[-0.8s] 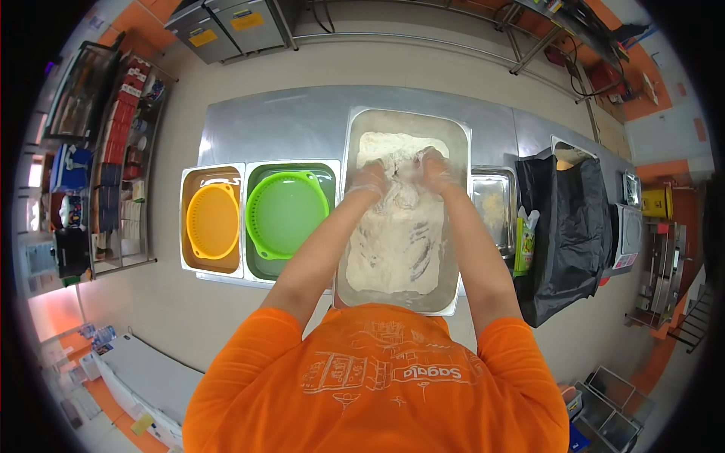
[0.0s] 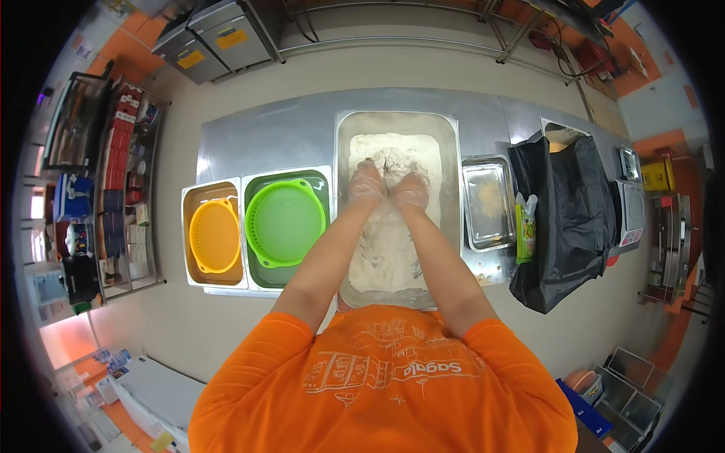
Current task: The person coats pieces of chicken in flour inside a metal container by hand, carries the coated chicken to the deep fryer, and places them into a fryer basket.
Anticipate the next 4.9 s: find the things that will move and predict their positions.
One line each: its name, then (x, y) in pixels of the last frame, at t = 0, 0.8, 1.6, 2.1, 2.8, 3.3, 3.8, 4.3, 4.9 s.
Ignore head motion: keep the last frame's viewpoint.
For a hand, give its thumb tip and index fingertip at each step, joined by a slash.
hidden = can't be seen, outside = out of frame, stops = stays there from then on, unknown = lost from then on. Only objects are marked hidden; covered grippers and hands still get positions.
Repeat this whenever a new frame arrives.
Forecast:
flour-coated chicken piece: hidden (370, 153) (366, 160) (342, 225) (243, 385) (203, 391) (141, 330) (108, 243) (118, 103)
flour-coated chicken piece: hidden (410, 150) (389, 150) (390, 151) (393, 159) (212, 245) (113, 217) (113, 183) (144, 64)
left hand: (377, 175)/(368, 164) (373, 168)/(354, 159) (369, 166)/(347, 157) (339, 221)/(324, 212) (237, 388)/(236, 377) (196, 392)/(197, 386) (136, 333)/(138, 327) (104, 243)/(106, 240) (114, 102)/(119, 99)
right hand: (391, 185)/(406, 182) (415, 161)/(429, 153) (393, 156)/(402, 145) (386, 163)/(401, 143) (397, 156)/(395, 152) (205, 243)/(205, 232) (107, 216)/(113, 208) (111, 182)/(114, 180) (141, 60)/(151, 56)

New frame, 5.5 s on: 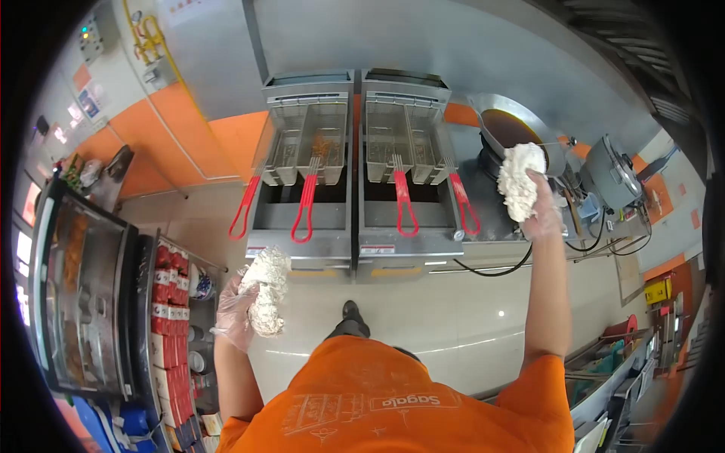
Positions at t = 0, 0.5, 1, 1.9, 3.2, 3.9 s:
flour-coated chicken piece: (267, 291) (324, 177) (346, 179) (348, 188) (386, 148) (408, 139)
flour-coated chicken piece: (520, 180) (438, 124) (418, 134) (415, 131) (416, 144) (418, 137)
left hand: (258, 286)/(257, 268) (316, 169)/(310, 161) (341, 174)/(326, 170) (344, 183)/(332, 180) (387, 141)/(377, 138) (415, 131)/(404, 127)
right hand: (529, 170)/(515, 160) (440, 130)/(437, 122) (418, 135)/(421, 129) (410, 129)/(406, 128) (421, 136)/(423, 131) (425, 139)/(425, 139)

